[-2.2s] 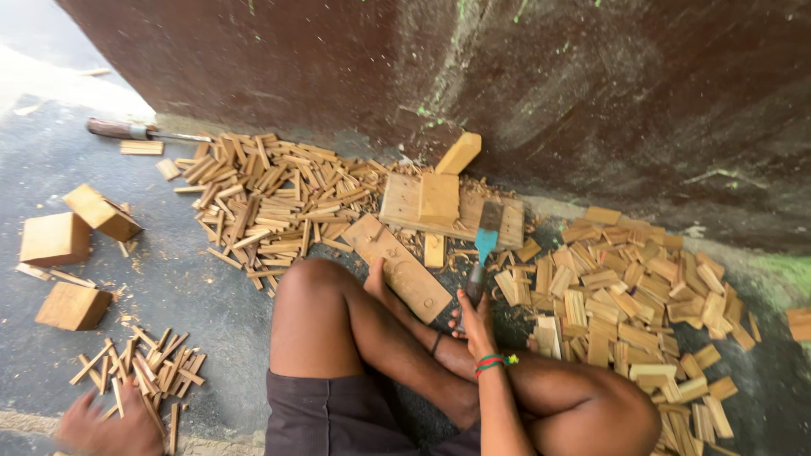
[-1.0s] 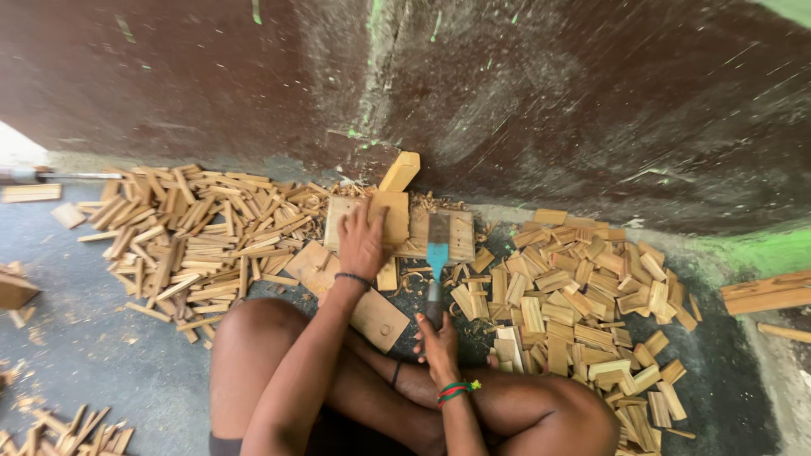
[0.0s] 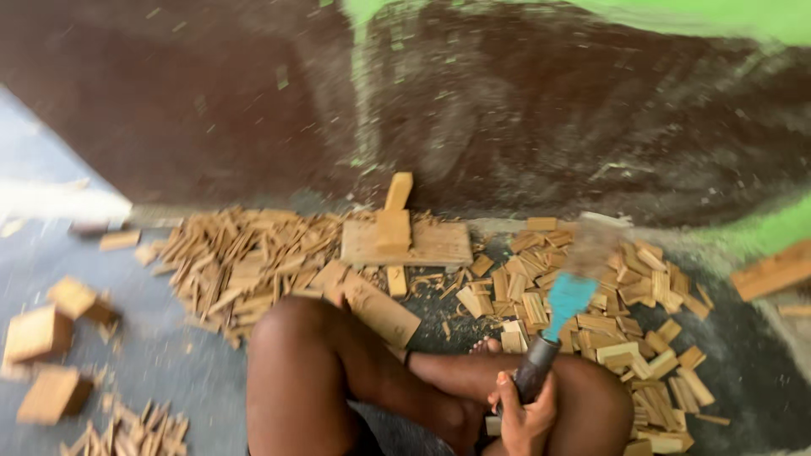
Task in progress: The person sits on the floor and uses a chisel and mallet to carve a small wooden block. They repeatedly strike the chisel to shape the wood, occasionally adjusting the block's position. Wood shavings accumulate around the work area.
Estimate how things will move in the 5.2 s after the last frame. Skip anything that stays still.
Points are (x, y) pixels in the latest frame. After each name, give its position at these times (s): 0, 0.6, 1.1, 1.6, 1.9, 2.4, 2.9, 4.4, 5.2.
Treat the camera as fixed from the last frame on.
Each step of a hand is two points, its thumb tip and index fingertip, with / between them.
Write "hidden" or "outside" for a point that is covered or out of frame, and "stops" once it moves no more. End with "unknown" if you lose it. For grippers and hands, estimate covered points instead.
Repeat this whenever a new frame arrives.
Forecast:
wide chisel with teal blade and dark handle: (558, 323) (693, 407) (694, 390) (543, 314) (500, 304) (488, 314) (481, 330) (450, 332) (453, 335)
small thin wooden strip: hidden hidden hidden hidden hidden hidden (230, 247) (400, 246) (403, 247)
right hand: (504, 375)/(522, 368) (576, 428)/(625, 411) (590, 443)/(627, 424) (523, 378)/(528, 369) (541, 210)/(544, 209) (576, 226)/(570, 230) stops

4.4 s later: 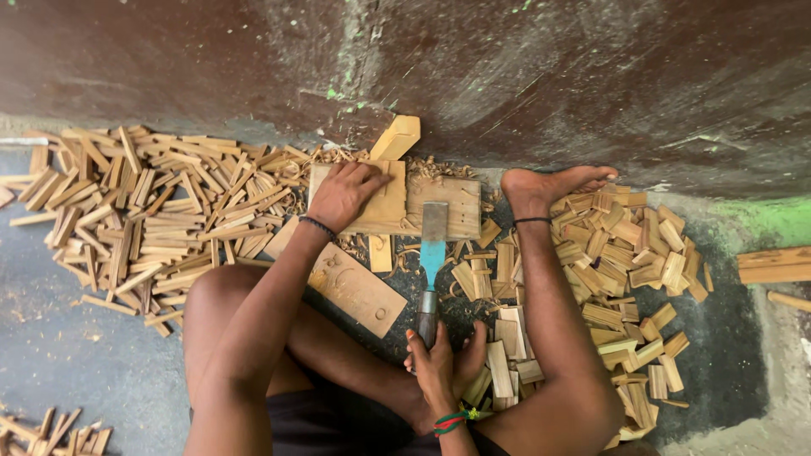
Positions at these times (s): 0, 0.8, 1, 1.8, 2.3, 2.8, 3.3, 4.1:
left hand: (368, 189)/(390, 175) (387, 198)/(373, 170) (389, 196)/(375, 165) (394, 221)/(383, 175) (396, 220)/(376, 169) (385, 196)/(363, 155) (389, 199)/(361, 156) (373, 221)/(347, 176)

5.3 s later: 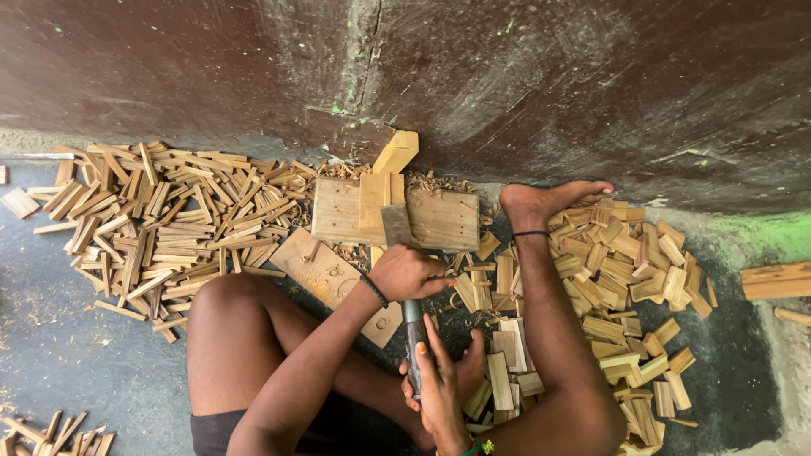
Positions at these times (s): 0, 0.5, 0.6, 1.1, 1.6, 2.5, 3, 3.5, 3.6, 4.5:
wide chisel with teal blade and dark handle: (409, 293) (409, 293) (411, 294) (407, 295) (400, 259) (454, 283) (427, 288) (424, 281) (421, 276) (413, 270)
left hand: (451, 285)/(433, 280) (454, 282)/(434, 280) (453, 283)/(431, 281) (449, 284)/(425, 280) (438, 254)/(432, 253) (495, 272)/(477, 268) (461, 273)/(453, 270) (461, 264)/(436, 264) (460, 264)/(432, 262) (451, 263)/(428, 257)

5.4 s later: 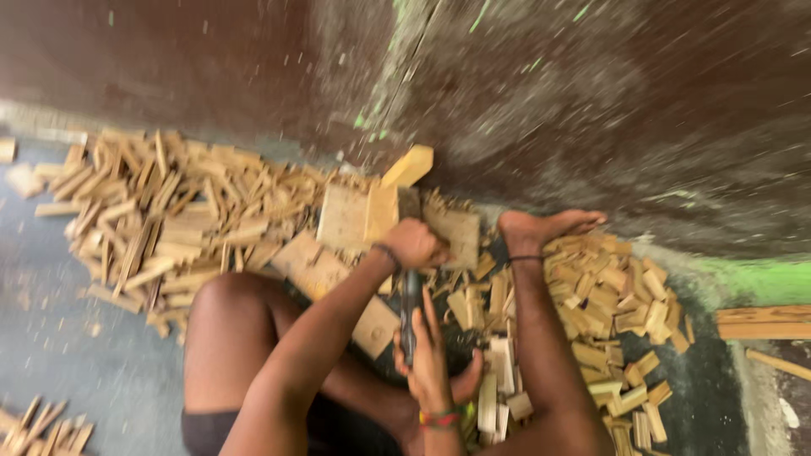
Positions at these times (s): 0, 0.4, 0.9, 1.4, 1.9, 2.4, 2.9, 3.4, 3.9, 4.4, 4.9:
wide chisel with teal blade and dark handle: (409, 266) (457, 270) (452, 299) (423, 304) (418, 308) (431, 306) (438, 306) (435, 306) (435, 306) (414, 306) (416, 301)
left hand: (450, 260)/(444, 255) (462, 264)/(452, 250) (391, 223)/(389, 198) (392, 220)/(384, 206) (389, 219)/(381, 209) (402, 219)/(388, 208) (398, 217)/(398, 201) (391, 216)/(394, 204) (401, 236)/(397, 189) (457, 298)/(442, 291) (453, 287)/(433, 284)

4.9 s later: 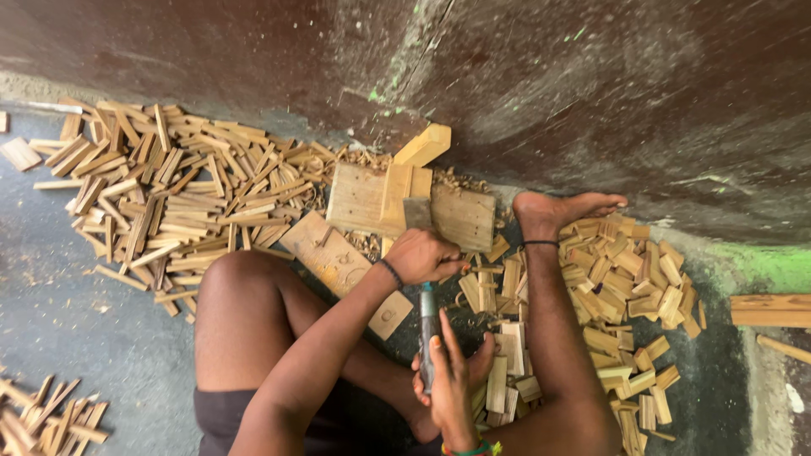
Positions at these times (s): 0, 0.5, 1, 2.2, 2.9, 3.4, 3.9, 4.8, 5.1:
wide chisel with teal blade and dark handle: (426, 281) (423, 274) (419, 247) (432, 279) (432, 281) (431, 278) (430, 276) (421, 279) (421, 276)
left hand: (465, 268)/(444, 265) (462, 264)/(436, 258) (458, 238)/(434, 233) (476, 275)/(461, 268) (476, 270)/(460, 265) (472, 266)/(457, 263) (471, 265)/(446, 264) (464, 272)/(434, 265) (464, 269)/(434, 263)
right hand: (627, 205)/(606, 205) (626, 203)/(603, 205) (625, 206)/(604, 209) (627, 202)/(603, 211) (444, 335)/(451, 306) (444, 334)/(450, 306) (432, 337)/(446, 306) (414, 341)/(435, 311) (413, 338)/(435, 308)

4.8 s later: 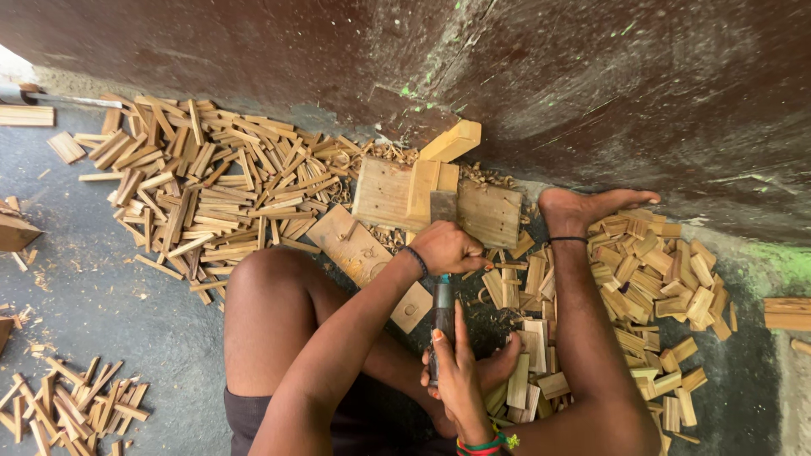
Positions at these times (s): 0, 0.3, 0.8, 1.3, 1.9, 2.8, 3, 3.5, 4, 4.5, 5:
wide chisel with teal blade and dark handle: (444, 272) (443, 270) (444, 247) (442, 239) (488, 271) (463, 268) (462, 270) (475, 276) (449, 278) (446, 274) (441, 269)
left hand: (487, 267)/(457, 259) (487, 264)/(457, 257) (485, 243)/(459, 237) (485, 235)/(470, 228) (428, 219)/(416, 185) (436, 209)/(428, 180) (434, 202)/(419, 180) (427, 197)/(413, 169) (497, 274)/(483, 262) (489, 264)/(466, 259) (485, 259)/(460, 254)
right hand: (436, 334)/(457, 305) (435, 331)/(457, 302) (436, 307)/(454, 282) (439, 291)/(451, 267) (479, 320)/(491, 300) (470, 321)/(471, 298) (493, 326)/(470, 302) (471, 330)/(483, 308) (456, 338)/(462, 311) (453, 335)/(459, 308) (436, 331)/(448, 304)

